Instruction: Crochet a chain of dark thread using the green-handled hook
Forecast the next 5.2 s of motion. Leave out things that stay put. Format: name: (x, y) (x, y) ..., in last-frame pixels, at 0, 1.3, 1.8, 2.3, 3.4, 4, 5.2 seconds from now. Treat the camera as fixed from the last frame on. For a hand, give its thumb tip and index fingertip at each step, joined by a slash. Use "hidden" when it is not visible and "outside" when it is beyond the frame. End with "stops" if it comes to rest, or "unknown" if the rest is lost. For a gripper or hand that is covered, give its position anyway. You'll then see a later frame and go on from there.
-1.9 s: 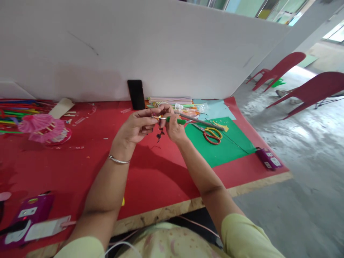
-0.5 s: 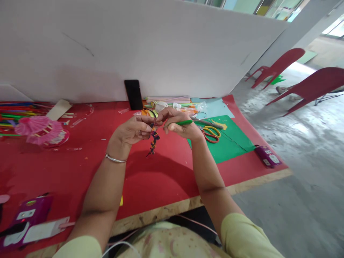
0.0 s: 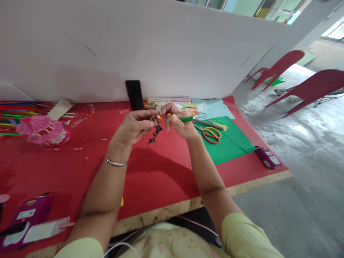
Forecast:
green-handled crochet hook: (183, 120) (182, 118) (180, 117) (179, 123) (184, 119) (169, 136) (176, 121)
dark multicolored crocheted chain: (156, 132) (156, 134) (158, 132) (162, 121) (163, 142) (158, 119) (158, 136)
left hand: (156, 126)/(159, 114) (159, 113)/(142, 88) (161, 119)/(140, 89) (162, 117)/(133, 88) (158, 130)/(156, 104) (156, 119)/(154, 102) (161, 120)/(151, 93)
right hand: (170, 116)/(166, 131) (173, 103)/(165, 122) (171, 103)/(161, 120) (172, 108)/(163, 120) (162, 118)/(164, 131) (152, 126)/(158, 126) (174, 101)/(163, 119)

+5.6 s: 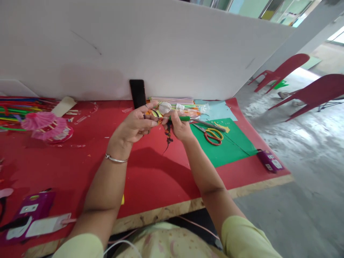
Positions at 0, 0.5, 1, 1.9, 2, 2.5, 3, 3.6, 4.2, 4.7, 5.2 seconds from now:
green-handled crochet hook: (182, 118) (188, 122) (180, 118) (181, 119) (181, 119) (183, 120) (185, 122) (180, 119) (172, 124) (185, 120) hidden
dark multicolored crocheted chain: (168, 133) (167, 136) (169, 138) (166, 137) (166, 136) (158, 140) (153, 139) (162, 123) (161, 140) (164, 139) (159, 121)
left hand: (158, 125)/(158, 103) (154, 127)/(163, 111) (159, 121)/(158, 98) (163, 118)/(159, 101) (163, 117)/(157, 99) (160, 123)/(162, 109) (155, 128)/(162, 114) (161, 114)/(155, 100) (163, 127)/(165, 119) (161, 130)/(165, 122) (158, 120)/(157, 111)
right hand: (170, 110)/(164, 123) (170, 117)/(163, 129) (173, 101)/(165, 120) (178, 106)/(164, 121) (179, 106)/(164, 120) (177, 113)/(166, 124) (171, 124)/(165, 126) (172, 104)/(162, 121) (165, 108)/(171, 128) (164, 119)/(166, 135) unknown

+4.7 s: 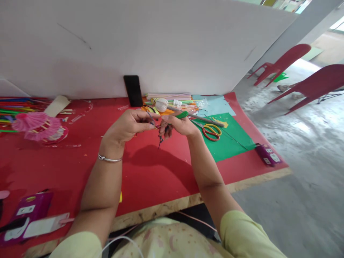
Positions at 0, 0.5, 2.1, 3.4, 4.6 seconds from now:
green-handled crochet hook: (181, 116) hidden hidden hidden (170, 117)
dark multicolored crocheted chain: (160, 136) (154, 118) (145, 126) (150, 134) (154, 117)
left hand: (156, 128)/(160, 119) (153, 117)/(152, 108) (148, 113)/(150, 104) (147, 121)/(150, 111) (153, 113)/(153, 100)

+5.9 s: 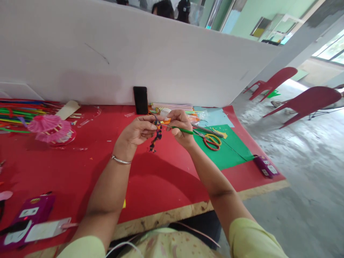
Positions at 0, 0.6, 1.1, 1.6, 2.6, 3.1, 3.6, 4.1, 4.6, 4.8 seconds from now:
green-handled crochet hook: (183, 130) (184, 127) (186, 128) (177, 119) (182, 125) (185, 127) (183, 130) stops
dark multicolored crocheted chain: (157, 136) (153, 138) (153, 138) (157, 120) (161, 128) (167, 133) (164, 133) (165, 136) stops
left hand: (156, 130)/(161, 122) (153, 131)/(161, 125) (155, 131)/(161, 125) (158, 115)/(154, 107) (165, 120)/(162, 113) (165, 124)/(162, 118) (166, 124)/(165, 113) (166, 127)/(165, 114) (161, 123)/(164, 117) (165, 123)/(164, 116)
right hand: (173, 131)/(167, 133) (177, 127)/(168, 135) (175, 127)/(168, 135) (168, 104)/(160, 119) unknown

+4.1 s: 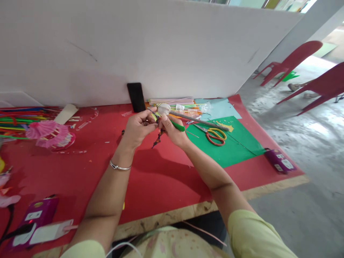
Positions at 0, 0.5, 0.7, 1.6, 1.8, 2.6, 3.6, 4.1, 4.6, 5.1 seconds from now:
green-handled crochet hook: (177, 125) (176, 125) (176, 125) (174, 125) (173, 132) (184, 125) (170, 133) (181, 126) (176, 123) (174, 126)
dark multicolored crocheted chain: (159, 135) (160, 137) (160, 136) (159, 134) (160, 123) (162, 140) (156, 128) (160, 139) (154, 138) (156, 137)
left hand: (160, 125)/(158, 111) (155, 121)/(158, 114) (158, 121)/(157, 113) (157, 122)/(156, 111) (160, 122)/(159, 112) (156, 133)/(161, 124) (154, 128)/(157, 122) (153, 131)/(156, 126) (158, 122)/(159, 112) (154, 123)/(157, 114)
right hand: (162, 114)/(160, 129) (159, 114)/(160, 130) (160, 114)/(160, 130) (161, 116)/(159, 129) (163, 119)/(163, 127) (163, 122)/(163, 135) (155, 131)/(158, 131) (161, 124)/(163, 136) (167, 108)/(162, 125) (172, 110)/(162, 127)

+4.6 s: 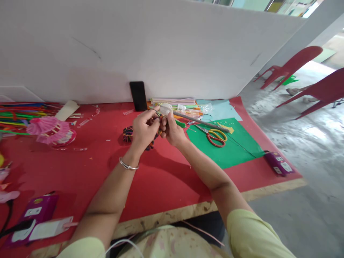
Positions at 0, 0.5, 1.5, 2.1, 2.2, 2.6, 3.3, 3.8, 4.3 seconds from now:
green-handled crochet hook: (179, 123) (177, 126) (177, 121) (179, 127) (179, 128) (183, 127) (179, 132) (182, 129) (183, 131)
dark multicolored crocheted chain: (156, 138) (158, 137) (161, 120) (157, 134) (156, 133) (156, 136) (155, 136) (152, 137) (154, 135)
left hand: (161, 121)/(162, 112) (157, 122)/(160, 114) (160, 123)/(159, 111) (155, 126)/(159, 115) (155, 127)/(160, 116) (154, 130)/(160, 120) (152, 128)/(159, 119) (153, 129)/(159, 121) (156, 131)/(160, 115)
right hand: (171, 108)/(164, 125) (175, 110)/(164, 127) (172, 115)/(161, 129) (166, 131)/(162, 130) (166, 133)/(162, 131) (170, 134)/(166, 134) (163, 140)/(163, 134) (164, 132)/(165, 137) (164, 136)/(166, 137)

